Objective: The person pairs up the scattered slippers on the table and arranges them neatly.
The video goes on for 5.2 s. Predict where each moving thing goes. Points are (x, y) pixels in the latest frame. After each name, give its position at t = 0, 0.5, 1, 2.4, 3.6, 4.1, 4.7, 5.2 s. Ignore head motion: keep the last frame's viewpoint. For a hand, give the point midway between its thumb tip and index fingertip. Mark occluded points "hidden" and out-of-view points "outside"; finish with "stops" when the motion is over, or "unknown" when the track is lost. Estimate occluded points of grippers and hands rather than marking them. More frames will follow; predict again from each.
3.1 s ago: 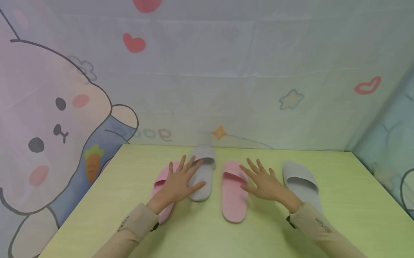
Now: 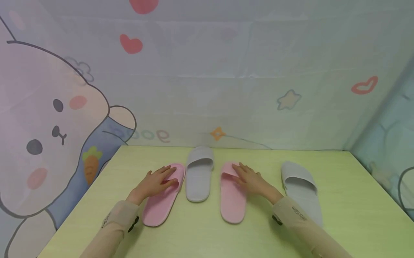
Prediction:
pink slipper: (163, 196) (163, 197) (163, 199) (185, 203) (224, 203) (230, 206) stops
pink slipper: (233, 193) (234, 193) (235, 194) (247, 201) (265, 205) stops
left hand: (177, 172) (176, 173) (176, 176) (193, 177) (231, 178) (237, 181) (235, 184) (226, 192)
right hand: (230, 168) (229, 168) (231, 169) (242, 174) (258, 178) (259, 177) (257, 180) (254, 186)

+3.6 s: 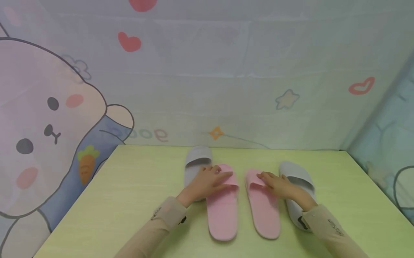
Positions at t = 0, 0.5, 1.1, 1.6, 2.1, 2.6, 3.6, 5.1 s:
pink slipper: (223, 203) (228, 205) (229, 206) (230, 206) (232, 205) (236, 202) (241, 200) (240, 200)
pink slipper: (263, 204) (265, 204) (265, 204) (264, 204) (264, 204) (268, 202) (272, 200) (272, 200)
left hand: (229, 178) (235, 181) (234, 184) (224, 191) (226, 192) (230, 189) (234, 187) (208, 167)
right hand: (256, 177) (257, 177) (255, 179) (253, 186) (253, 188) (255, 185) (259, 182) (273, 171)

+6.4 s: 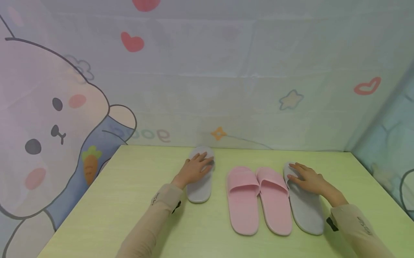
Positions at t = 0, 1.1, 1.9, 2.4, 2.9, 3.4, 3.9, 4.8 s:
gray slipper: (201, 176) (194, 185) (189, 194) (187, 198) (183, 201) (178, 203) (175, 204) (166, 203)
gray slipper: (305, 199) (306, 200) (308, 203) (309, 205) (299, 202) (284, 202) (267, 201) (226, 201)
left hand: (211, 160) (205, 169) (201, 177) (199, 180) (195, 182) (191, 183) (187, 183) (180, 183)
right hand: (282, 168) (285, 170) (288, 173) (291, 173) (280, 169) (266, 169) (250, 169) (211, 171)

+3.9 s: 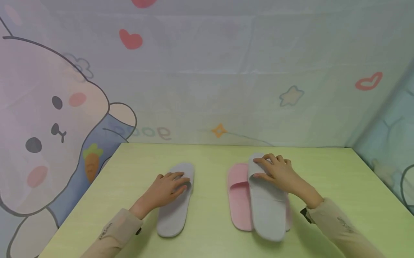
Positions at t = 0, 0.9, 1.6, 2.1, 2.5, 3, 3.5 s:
gray slipper: (175, 201) (167, 200) (165, 201) (165, 201) (165, 202) (165, 201) (170, 201)
gray slipper: (267, 198) (226, 198) (210, 201) (212, 205) (212, 205) (212, 205) hidden
left hand: (188, 181) (180, 180) (179, 181) (179, 182) (177, 183) (175, 184) (179, 185)
right hand: (250, 166) (211, 168) (198, 172) (198, 176) (203, 183) (206, 191) unknown

